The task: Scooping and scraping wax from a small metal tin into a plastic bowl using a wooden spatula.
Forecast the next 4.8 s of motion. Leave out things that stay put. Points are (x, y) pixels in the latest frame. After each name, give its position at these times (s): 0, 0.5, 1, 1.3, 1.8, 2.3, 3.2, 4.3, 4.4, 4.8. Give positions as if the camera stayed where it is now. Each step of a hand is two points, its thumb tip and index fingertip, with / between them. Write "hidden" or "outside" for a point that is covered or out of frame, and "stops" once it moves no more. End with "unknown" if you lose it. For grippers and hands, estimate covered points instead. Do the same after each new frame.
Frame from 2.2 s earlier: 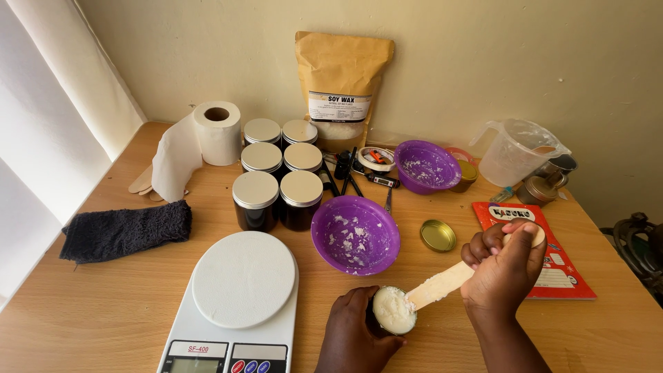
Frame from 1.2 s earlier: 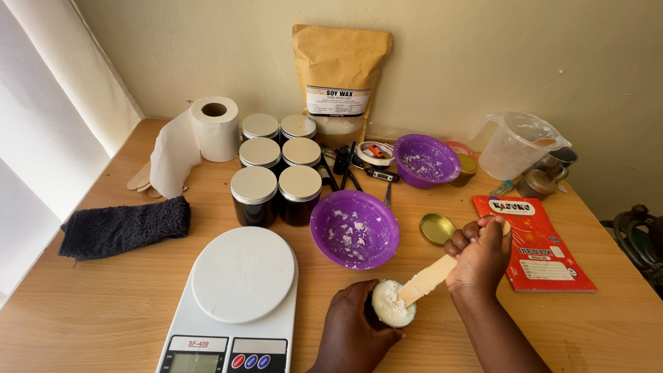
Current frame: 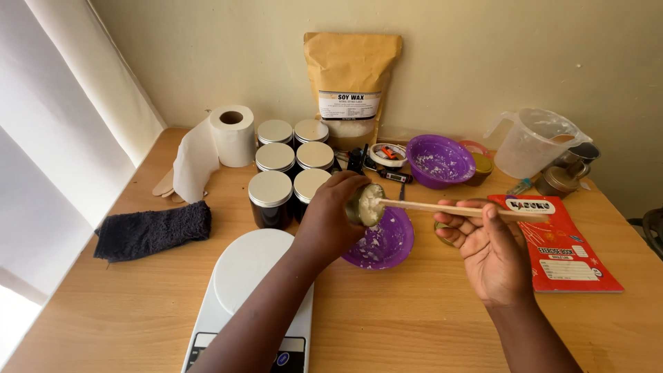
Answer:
flat wooden spatula: (462, 210) (451, 227) (447, 229) (452, 236) (447, 242) (456, 237) (439, 238) (444, 243) (448, 244) (429, 242)
left hand: (359, 225)/(371, 181) (340, 226)/(372, 189) (344, 223)/(376, 191) (341, 231)/(370, 190) (359, 237)/(370, 189) (340, 233)/(375, 191) (347, 224)/(380, 200) (348, 225)/(384, 203) (345, 227)/(379, 201) (347, 227)/(377, 197)
right hand: (491, 209)/(462, 204) (473, 229)/(457, 228) (461, 230)/(451, 231) (469, 240)/(457, 238) (451, 242)/(444, 242) (473, 234)/(461, 240) (448, 235)/(439, 238) (452, 242)/(445, 245) (453, 237)/(447, 246) (433, 244)/(428, 243)

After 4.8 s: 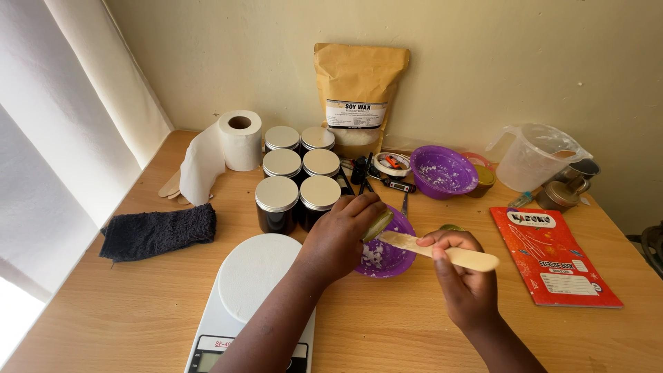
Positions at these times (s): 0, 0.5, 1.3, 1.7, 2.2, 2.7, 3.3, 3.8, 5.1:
small metal tin of white wax: (377, 224) (373, 210) (402, 319) (401, 316) (401, 314) (402, 313) (401, 313) (402, 314) (406, 316)
flat wooden spatula: (435, 250) (448, 242) (467, 252) (455, 263) (476, 270) (478, 271) (471, 272) (464, 272) (470, 272)
left hand: (354, 233)/(384, 204) (353, 228)/(371, 187) (406, 346)/(395, 298) (414, 352)/(392, 292) (415, 347)/(399, 293) (415, 347)/(396, 292) (416, 348)/(394, 291) (417, 349)/(396, 293) (405, 355)/(396, 289)
right hand: (439, 252)/(434, 250) (456, 238)/(450, 240) (491, 223)/(472, 233) (498, 223)/(466, 228) (526, 226)/(502, 225) (530, 227)/(508, 233) (520, 226)/(503, 233) (507, 227)/(492, 232) (512, 230)/(504, 232)

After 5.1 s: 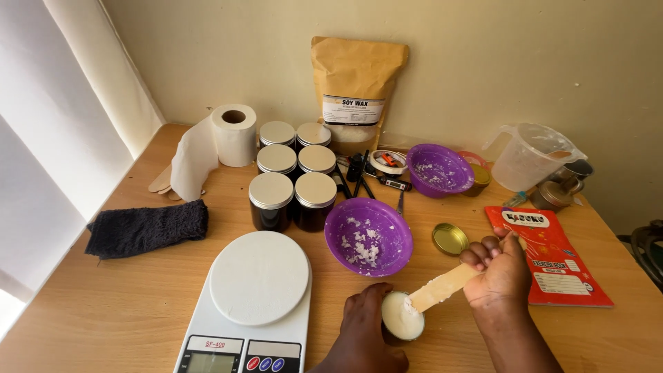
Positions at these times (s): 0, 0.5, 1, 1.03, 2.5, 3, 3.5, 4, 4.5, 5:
flat wooden spatula: (465, 273) (481, 274) (482, 276) (482, 276) (446, 282) (483, 274) (470, 275) (452, 276) (430, 286) (477, 271)
left hand: (399, 357)/(391, 290) (408, 351)/(401, 301) (405, 348)/(392, 302) stops
right hand: (507, 231)/(500, 233) (534, 226)/(518, 233) (535, 229)/(511, 238) (534, 229)/(511, 238) (484, 232)/(472, 238) (539, 229)/(517, 238) (521, 231)/(503, 237) (493, 231)/(481, 238) (471, 236)/(464, 242) (529, 228)/(513, 236)

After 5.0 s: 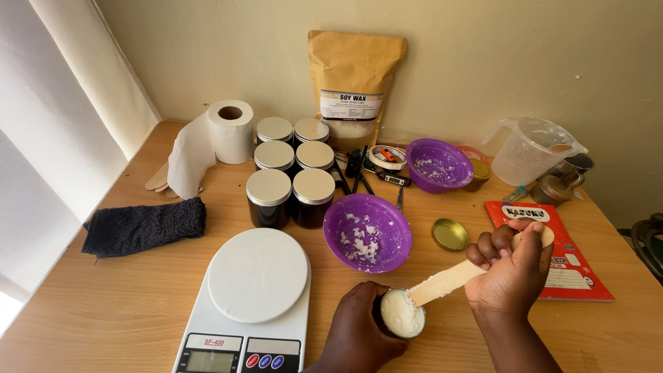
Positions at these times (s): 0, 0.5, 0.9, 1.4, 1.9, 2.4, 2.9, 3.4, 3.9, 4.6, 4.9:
flat wooden spatula: (478, 266) (461, 270) (450, 273) (438, 278) (478, 268) (468, 266) (455, 266) (441, 268) (472, 268) (461, 268) (453, 269)
right hand: (531, 223)/(515, 231) (505, 222)/(491, 230) (489, 225)/(478, 232) (482, 229)/(473, 234) (532, 225)/(514, 233) (522, 225)/(504, 232) (501, 222)/(491, 231) (484, 221)/(475, 231) (525, 225)/(510, 233) (509, 225)/(495, 233) (497, 225)/(485, 234)

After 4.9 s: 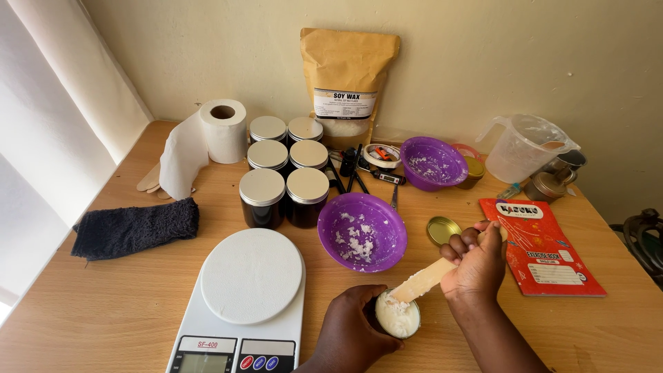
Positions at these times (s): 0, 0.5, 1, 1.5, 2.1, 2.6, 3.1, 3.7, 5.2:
small metal tin of white wax: (395, 314) (396, 313) (399, 313) (398, 312) (400, 311) (401, 313) (391, 236) (363, 202) (374, 196)
flat wooden spatula: (448, 266) (435, 270) (471, 264) (468, 264) (450, 267) (461, 260) (498, 209) (451, 189) (460, 207)
left hand: (404, 348)/(386, 290) (405, 347)/(387, 290) (406, 345)/(392, 294) (406, 345)/(392, 291) (407, 345)/(390, 287) (405, 346)/(393, 292) (396, 256)/(396, 217) (357, 220)/(366, 181) (345, 209)/(382, 174)
right hand: (491, 222)/(479, 231) (477, 222)/(466, 233) (521, 217)/(504, 229) (520, 216)/(501, 229) (492, 221)/(483, 230) (512, 221)/(503, 226) (586, 181)/(561, 183) (481, 178)/(446, 179) (474, 203)/(456, 207)

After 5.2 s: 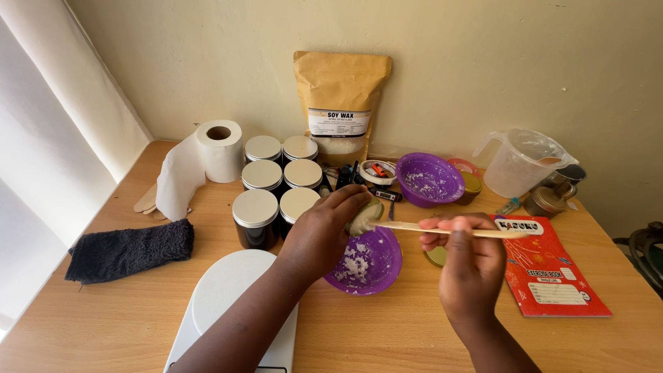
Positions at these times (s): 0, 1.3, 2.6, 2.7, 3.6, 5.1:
small metal tin of white wax: (364, 217) (364, 212) (397, 351) (398, 353) (386, 352) (371, 328)
flat wooden spatula: (448, 229) (438, 226) (418, 247) (416, 248) (416, 257) (441, 238)
left hand: (334, 229)/(370, 194) (331, 223)/(370, 190) (387, 348)/(382, 332) (384, 331)/(383, 340) (375, 372)/(376, 316) (390, 363)/(364, 291)
right hand: (461, 224)/(443, 228) (453, 221)/(437, 225) (426, 252)/(418, 251) (424, 255)/(415, 253) (424, 260)/(417, 259) (468, 246)/(458, 231)

